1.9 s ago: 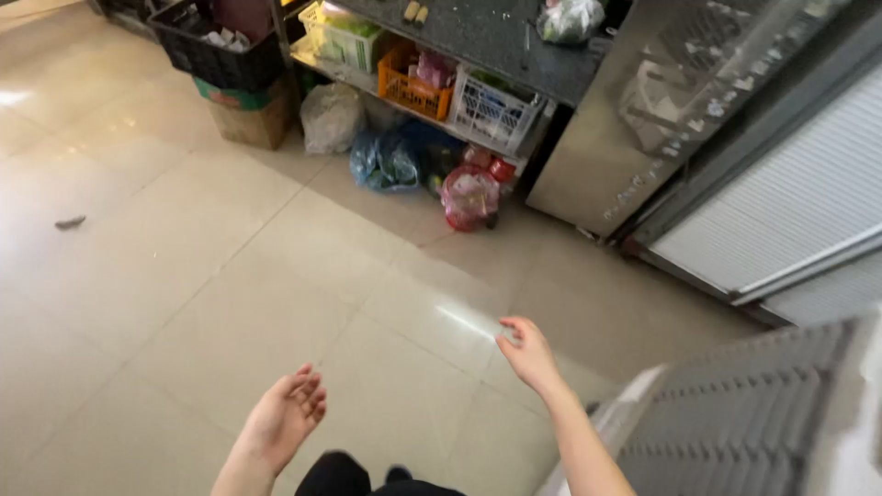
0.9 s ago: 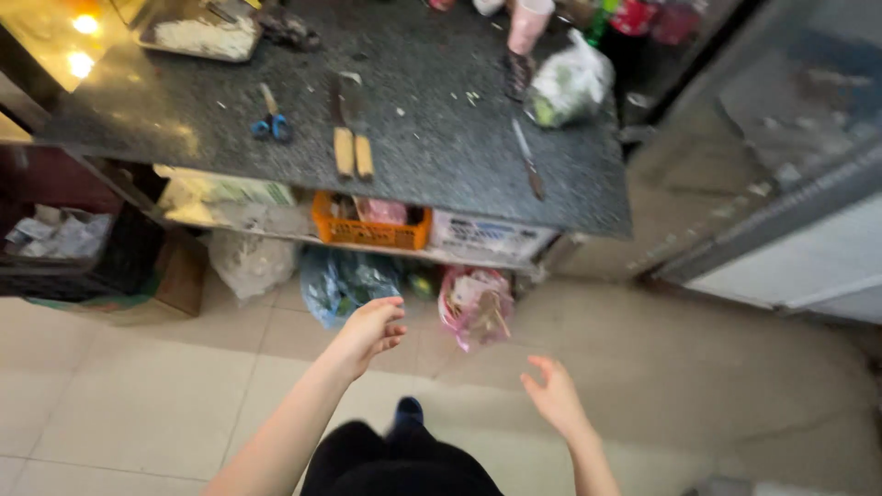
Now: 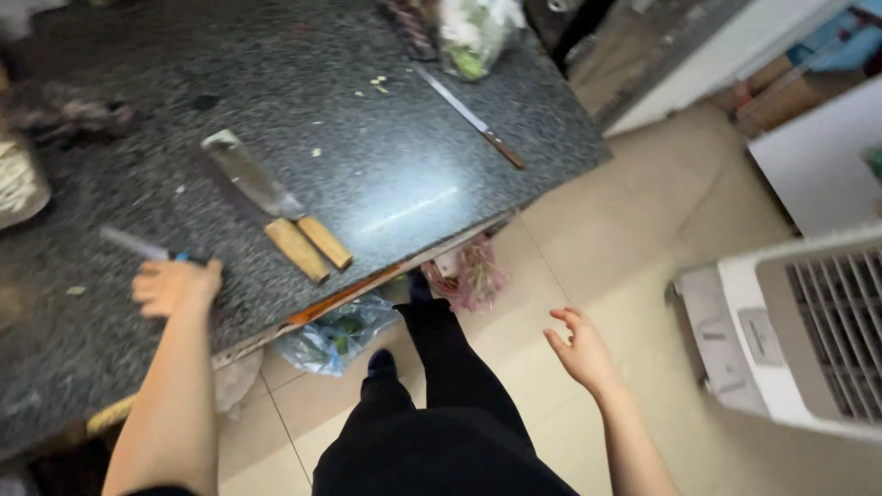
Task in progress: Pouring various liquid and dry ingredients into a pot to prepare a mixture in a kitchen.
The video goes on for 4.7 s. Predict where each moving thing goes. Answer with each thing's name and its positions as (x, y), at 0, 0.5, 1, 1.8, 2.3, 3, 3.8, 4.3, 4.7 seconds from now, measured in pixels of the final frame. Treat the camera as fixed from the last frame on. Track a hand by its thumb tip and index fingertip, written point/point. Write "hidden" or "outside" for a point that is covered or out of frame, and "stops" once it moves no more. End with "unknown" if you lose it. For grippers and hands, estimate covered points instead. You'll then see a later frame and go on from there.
scissors with blue and black handles: (163, 255) (377, 237) (454, 210) (460, 321) (428, 326) (416, 330) (415, 327) (526, 364) (630, 399)
red basket with pink bag of scraps: (463, 273) (463, 273) (463, 273) (463, 273) (466, 263) (507, 298) stops
large plastic bottle of red sauce: hidden hidden hidden hidden hidden (447, 246) (460, 261) (554, 384) outside
yellow bottle cap: hidden hidden hidden hidden hidden hidden (456, 277) (577, 391) outside
left hand: (221, 263)/(139, 269) (384, 270)/(372, 249) (445, 230)/(435, 208) (453, 339)/(449, 324) (427, 333)/(432, 325) (416, 344)/(420, 335) (417, 338)/(415, 332) (467, 345)/(465, 336) (621, 415)/(619, 408)
right hand: (548, 331)/(554, 312) (534, 356)/(543, 339) (573, 401)/(579, 388) (458, 318)/(449, 317) (463, 293)/(460, 289) (431, 262)/(437, 254) (445, 284)/(442, 284) (571, 391)/(563, 390) outside

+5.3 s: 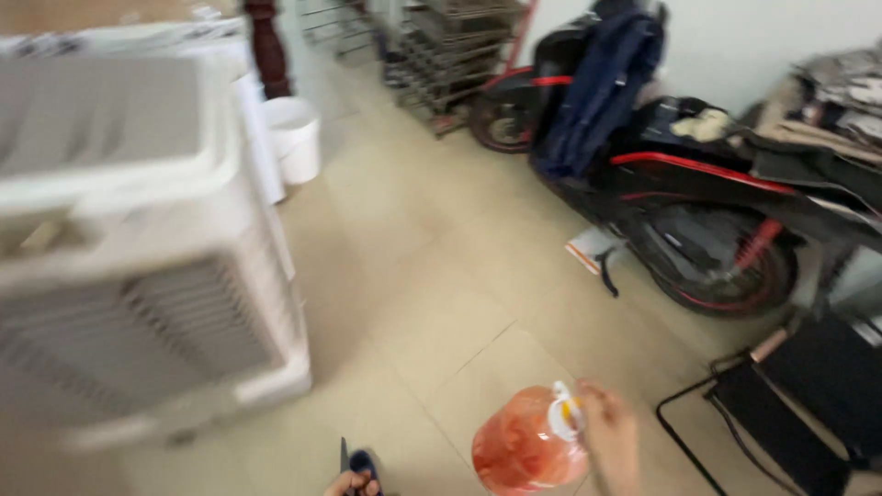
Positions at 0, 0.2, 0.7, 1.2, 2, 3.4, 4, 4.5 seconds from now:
scissors with blue and black handles: (353, 466) (362, 362) (392, 182) (302, 106) outside outside outside outside
large plastic bottle of red sauce: (528, 441) (532, 338) (481, 175) (398, 41) outside outside outside outside
yellow bottle cap: (569, 411) (590, 318) (513, 159) (421, 33) outside outside outside outside
left hand: (370, 473)/(367, 467) (367, 359)/(375, 360) (394, 170)/(397, 173) (289, 107)/(300, 114) outside outside outside outside
right hand: (586, 393)/(579, 388) (612, 294)/(606, 299) (525, 140)/(523, 148) (426, 24)/(425, 30) outside outside outside outside

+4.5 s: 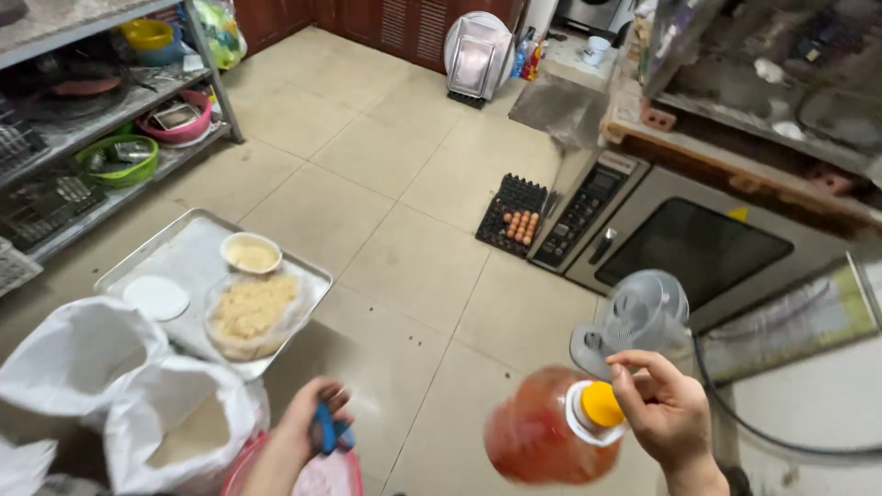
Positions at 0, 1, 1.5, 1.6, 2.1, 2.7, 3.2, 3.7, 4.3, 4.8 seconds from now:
scissors with blue and black handles: (328, 424) (246, 186) (214, 61) (198, 62) (86, 25) (73, 19) stops
large plastic bottle of red sauce: (551, 427) (367, 23) outside outside outside outside outside outside outside outside
yellow bottle cap: (602, 404) outside outside outside outside outside outside outside outside hidden
left hand: (328, 381)/(338, 388) (229, 178)/(237, 178) (206, 55)/(213, 60) (190, 55)/(195, 59) (98, 28)/(92, 35) outside outside outside outside outside
right hand: (616, 372)/(614, 363) outside outside outside outside outside outside outside outside outside

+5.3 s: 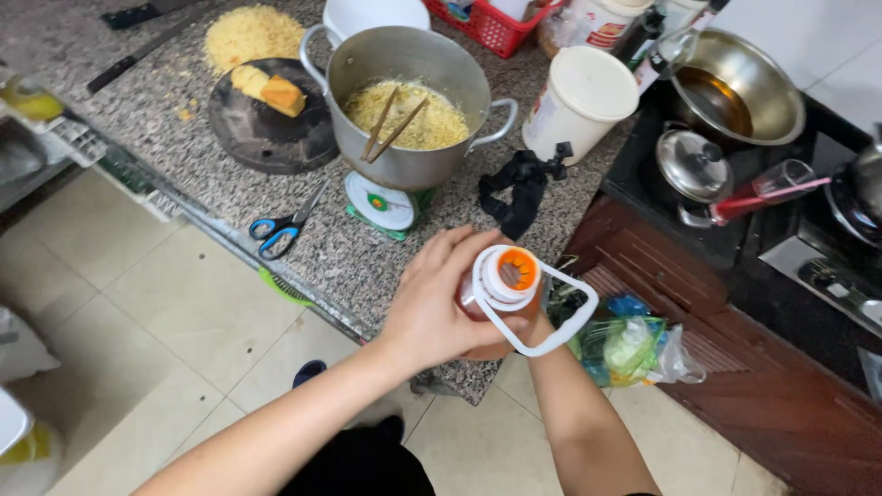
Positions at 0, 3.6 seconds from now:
large plastic bottle of red sauce: (489, 306) outside
right hand: (492, 272)/(482, 241) outside

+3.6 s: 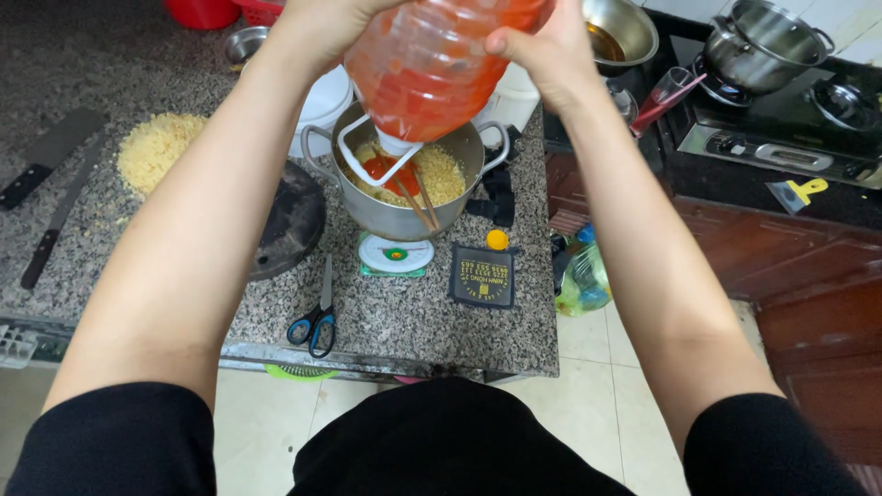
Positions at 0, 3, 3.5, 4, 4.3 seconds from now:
large plastic bottle of red sauce: (438, 58) (507, 73) (598, 68) (629, 78) (607, 86)
right hand: (493, 36)/outside (571, 53)/(581, 15) (605, 73)/(607, 45) (606, 97)/(606, 80) (624, 105)/(618, 82)

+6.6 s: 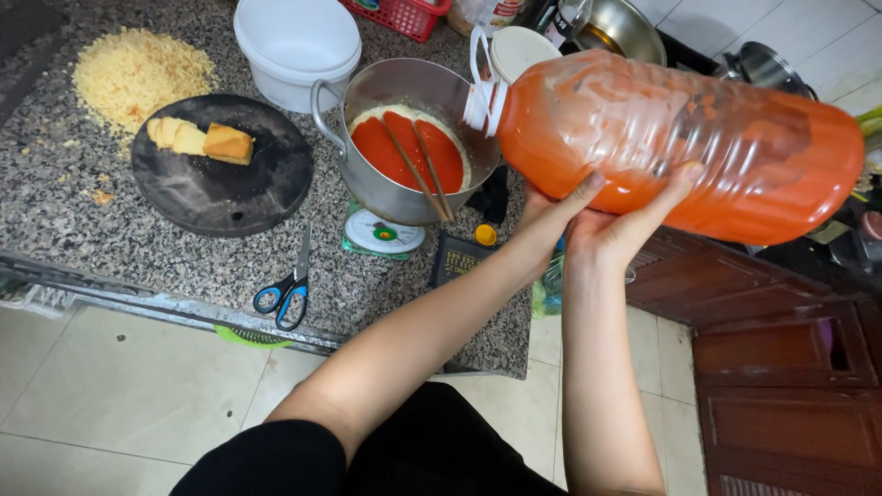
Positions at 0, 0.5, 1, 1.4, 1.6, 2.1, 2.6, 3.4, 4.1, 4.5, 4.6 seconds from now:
large plastic bottle of red sauce: (668, 145) (645, 171) (633, 201) (629, 236) (610, 290) (515, 346) (418, 436) outside outside outside outside
yellow bottle cap: (485, 234) (485, 234) (485, 234) (485, 234) (485, 234) (485, 234) (485, 227) (396, 482) outside outside outside
left hand: (596, 181)/(562, 151) (599, 194)/(542, 155) (592, 207)/(529, 176) (585, 222)/(528, 179) (590, 277)/(536, 201) (520, 378)/(454, 284) (448, 461)/(338, 429) outside outside outside outside
right hand: (693, 178)/(684, 152) (676, 208)/(660, 183) (661, 243)/(617, 208) (542, 346)/(551, 316) (549, 372)/(552, 348) (547, 303)/(544, 293) (467, 229)/(487, 209) (413, 475)/(406, 444) outside outside outside

